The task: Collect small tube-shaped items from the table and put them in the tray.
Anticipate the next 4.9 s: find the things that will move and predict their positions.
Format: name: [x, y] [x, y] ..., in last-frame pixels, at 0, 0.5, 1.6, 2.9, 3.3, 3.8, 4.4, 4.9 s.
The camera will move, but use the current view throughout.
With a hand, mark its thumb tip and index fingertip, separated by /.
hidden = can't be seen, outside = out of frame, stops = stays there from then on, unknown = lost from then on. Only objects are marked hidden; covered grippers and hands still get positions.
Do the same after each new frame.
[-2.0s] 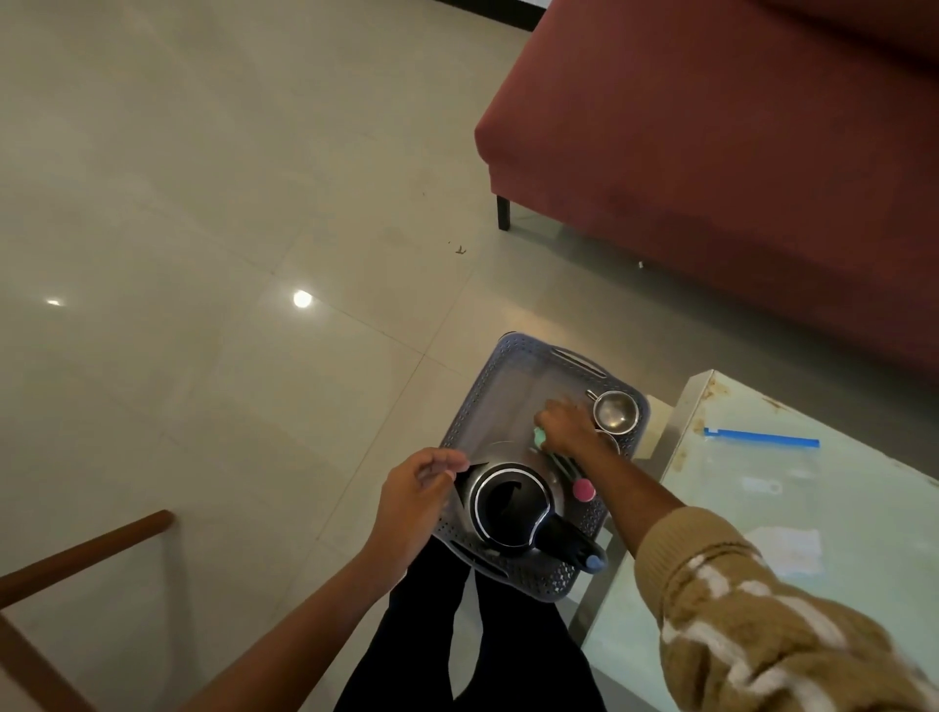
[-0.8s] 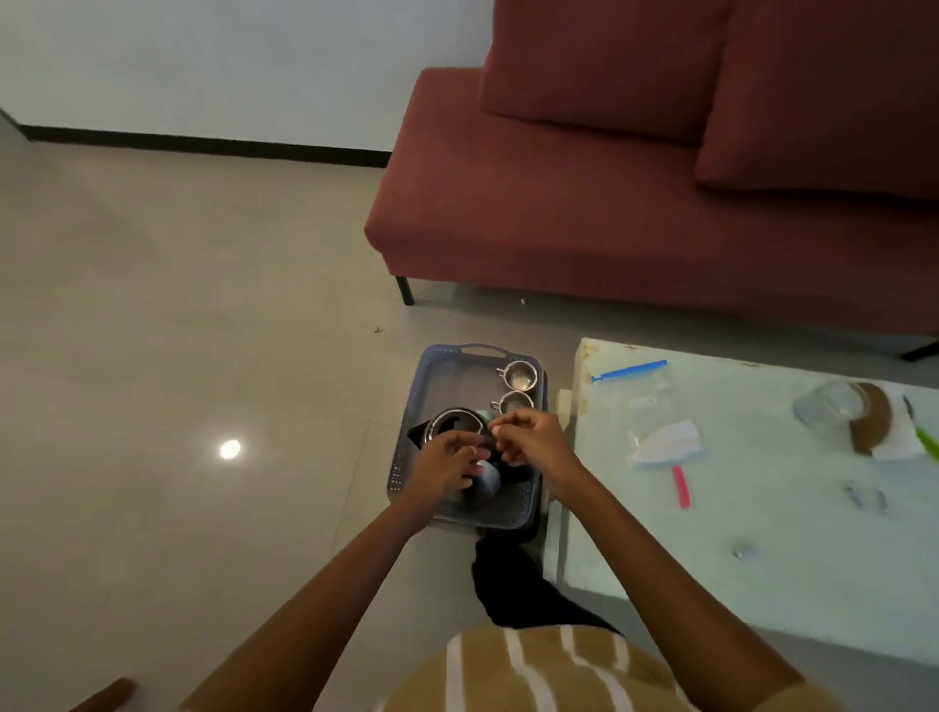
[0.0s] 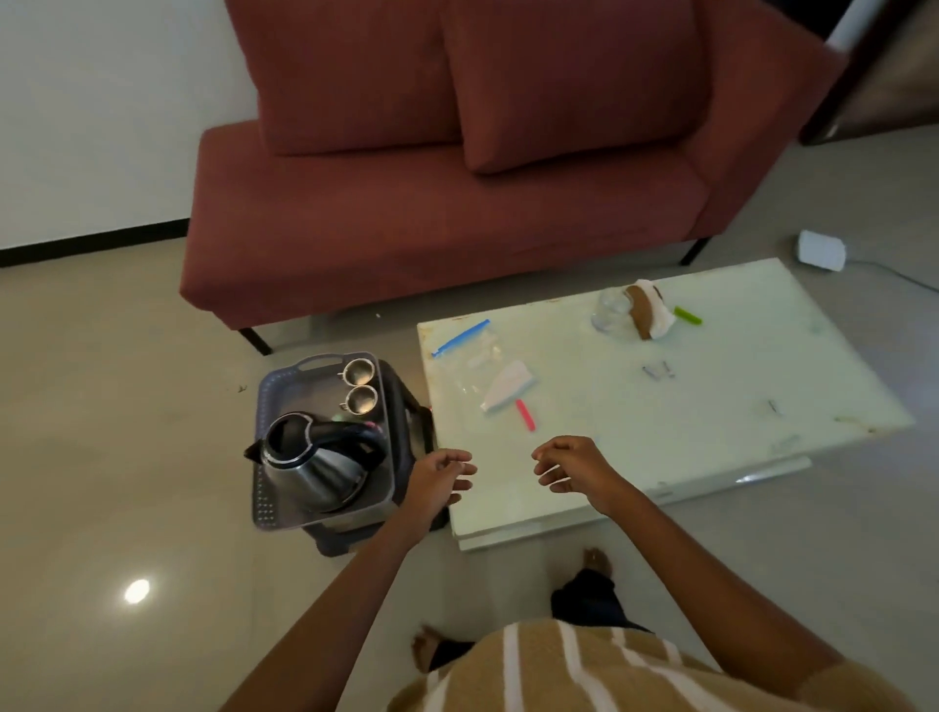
small white battery: [587, 443] [587, 443] [586, 447] [609, 405] [639, 398] [653, 420] [428, 595] [278, 509]
small white battery: [650, 371] [650, 371] [650, 371] [637, 378] [646, 388] [665, 413] [431, 568] [269, 498]
left hand: [459, 463]/[472, 460] [653, 421]/[660, 420] [594, 442]/[585, 438] [621, 379]/[623, 382] [650, 364]/[658, 370] [689, 387]/[696, 386] [474, 565]/[471, 535] [256, 519]/[261, 503]
right hand: [543, 458]/[534, 461] [693, 411]/[685, 410] [651, 445]/[640, 441] [641, 382]/[638, 383] [651, 383]/[645, 377] [677, 373]/[666, 373] [434, 555]/[420, 544] [282, 495]/[278, 483]

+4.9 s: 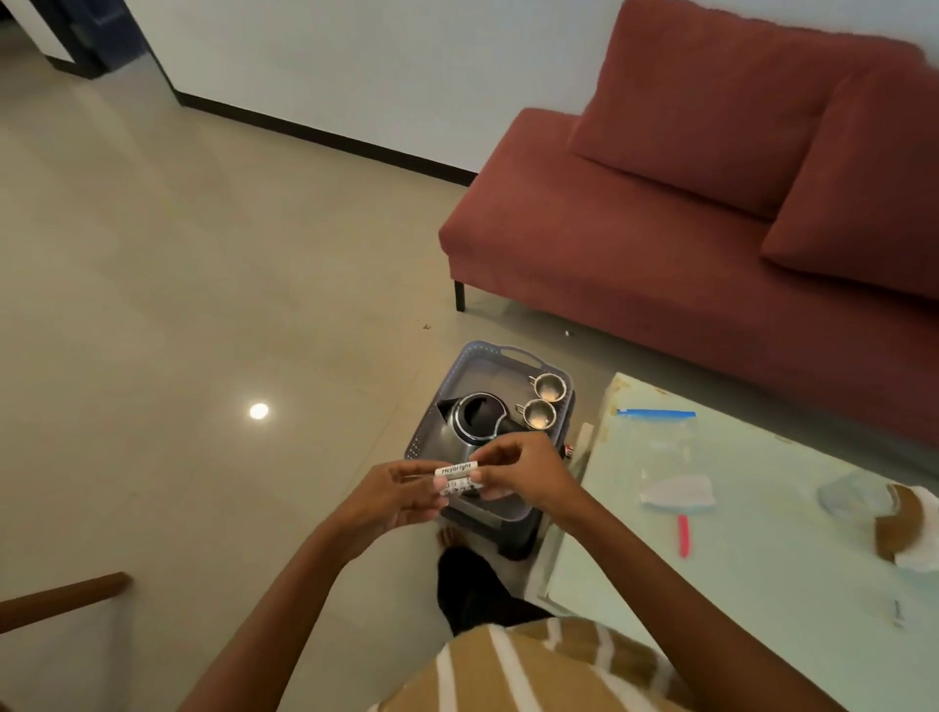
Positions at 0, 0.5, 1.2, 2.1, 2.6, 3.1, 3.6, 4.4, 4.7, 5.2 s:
small white battery: [456, 483] [453, 384] [443, 439] [427, 454] [431, 462] stops
small white battery: [456, 470] [449, 371] [435, 431] [418, 451] [423, 461] stops
left hand: [446, 485]/[454, 473] [388, 372]/[394, 373] [365, 398]/[373, 396] [361, 413]/[372, 410] [370, 403]/[381, 404] [412, 415]/[421, 413] [515, 553]/[529, 562] outside outside outside
right hand: [476, 480]/[474, 465] [459, 370]/[458, 366] [439, 415]/[441, 414] [429, 428]/[427, 424] [415, 402]/[412, 412] [433, 420]/[424, 416] [577, 567]/[563, 562] outside outside outside

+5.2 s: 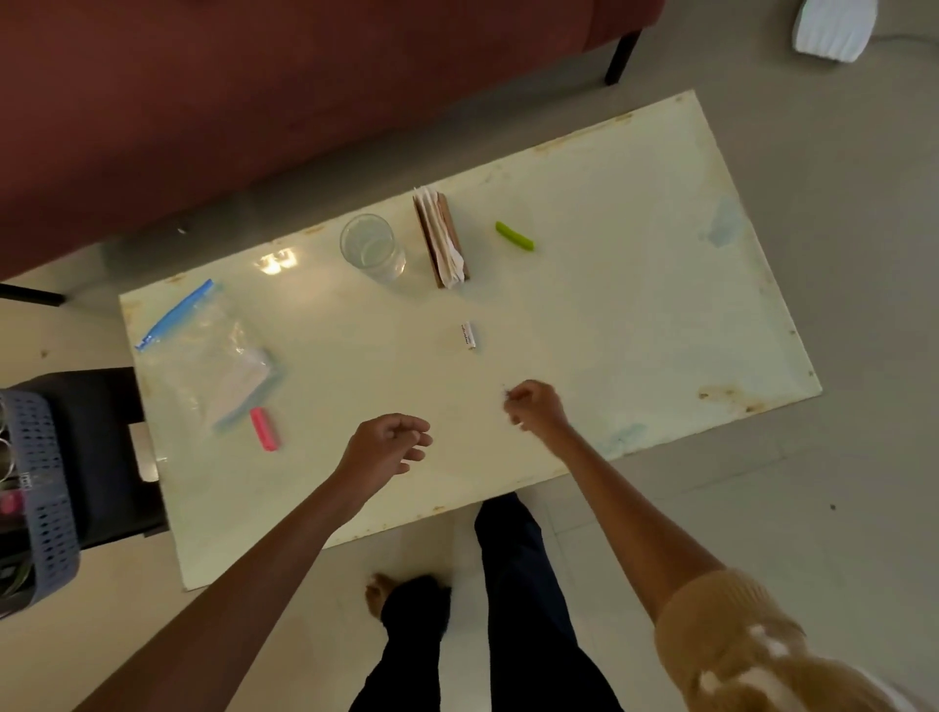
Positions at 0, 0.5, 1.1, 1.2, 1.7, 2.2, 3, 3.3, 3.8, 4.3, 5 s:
small white battery: [509, 396] [375, 403] [326, 437] [315, 449] [222, 633] outside outside outside outside outside outside
small white battery: [469, 336] [469, 336] [451, 364] [425, 386] [271, 622] outside outside outside outside outside outside
left hand: [411, 433]/[430, 429] [383, 394]/[391, 392] [328, 424]/[335, 413] [316, 439]/[325, 425] [223, 673]/[203, 649] outside outside outside outside outside outside
right hand: [503, 404]/[503, 407] [422, 396]/[408, 380] [455, 376]/[446, 363] [427, 402]/[420, 385] [257, 635]/[230, 632] outside outside outside outside outside outside

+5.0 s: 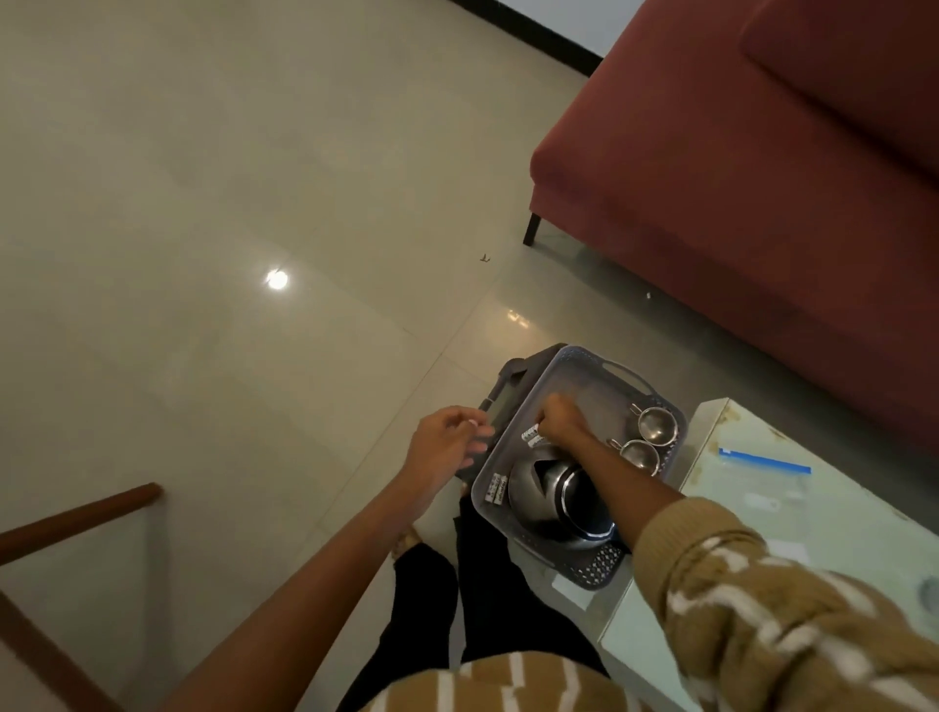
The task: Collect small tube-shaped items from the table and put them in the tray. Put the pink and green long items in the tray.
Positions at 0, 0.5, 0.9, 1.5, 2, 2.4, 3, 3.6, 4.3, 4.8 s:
small white battery: [530, 432] [515, 445] [509, 446] [496, 459] stops
small white battery: [536, 439] [520, 450] [516, 453] [505, 464] stops
pink bag clip: [760, 605] [760, 605] [760, 605] [760, 605] [760, 605] [760, 605] [760, 605] [760, 605] [901, 663] outside
left hand: [471, 420]/[488, 420] [456, 446]/[473, 443] [454, 442]/[470, 442] [452, 463]/[472, 462] [509, 499]/[524, 499] [620, 669]/[641, 688] outside [828, 677]/[812, 653] [923, 672]/[915, 682] outside
right hand: [543, 428]/[540, 433] [529, 428]/[529, 426] [524, 425]/[527, 430] [516, 443]/[516, 445] [546, 457]/[531, 445] [632, 686]/[616, 663] outside outside outside outside

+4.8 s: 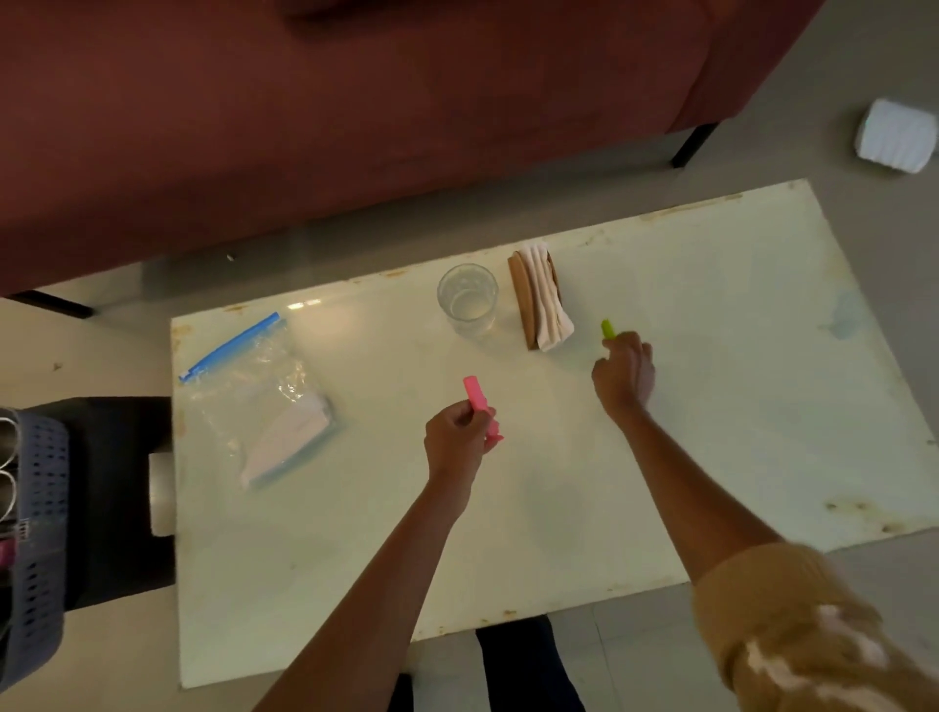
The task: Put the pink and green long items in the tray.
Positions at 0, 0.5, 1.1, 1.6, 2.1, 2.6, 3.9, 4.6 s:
pink bag clip: [481, 408] [421, 462] outside outside outside outside outside outside
lime green bag clip: [610, 336] [505, 448] outside outside outside outside outside outside
left hand: [485, 415]/[497, 409] [425, 463]/[435, 457] outside outside outside outside outside outside
right hand: [617, 361]/[612, 342] [490, 449]/[494, 438] outside outside outside outside outside outside

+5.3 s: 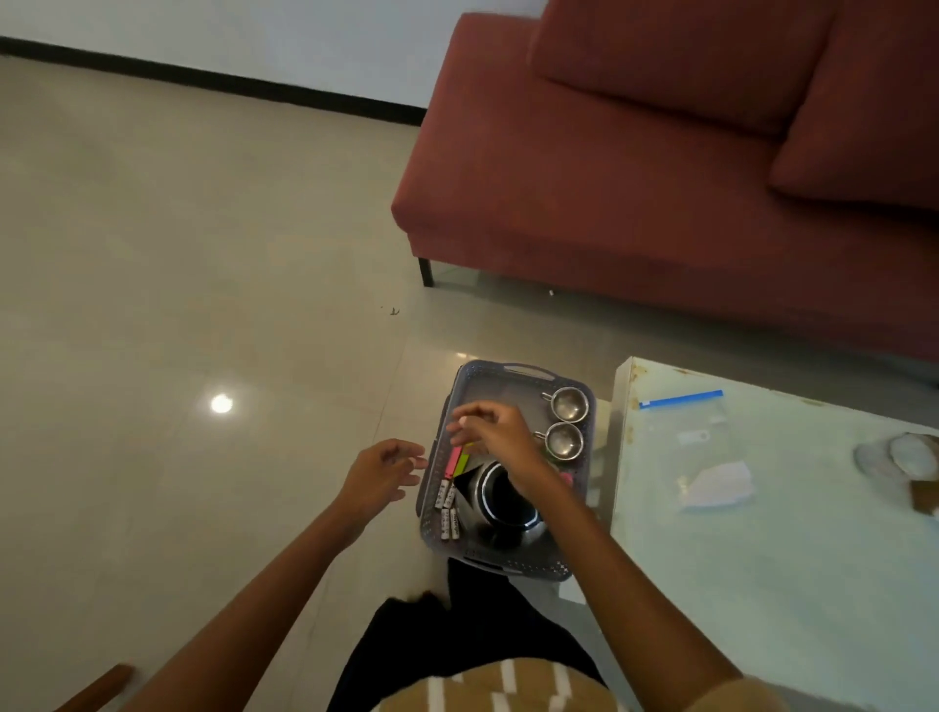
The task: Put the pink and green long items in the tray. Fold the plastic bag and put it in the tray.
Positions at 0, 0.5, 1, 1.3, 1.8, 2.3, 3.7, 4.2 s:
clear plastic bag with blue zipper: [700, 451] [700, 451] [700, 451] [700, 451] [700, 451] [695, 455] outside outside
left hand: [411, 457]/[425, 454] [485, 597]/[500, 602] [637, 681]/[657, 687] [748, 650]/[761, 646] [787, 542]/[788, 539] [745, 541]/[755, 537] outside outside
right hand: [468, 422]/[455, 420] [565, 579]/[547, 578] [746, 679]/[722, 671] [846, 676]/[831, 675] [802, 523]/[786, 519] [743, 485]/[735, 477] outside outside

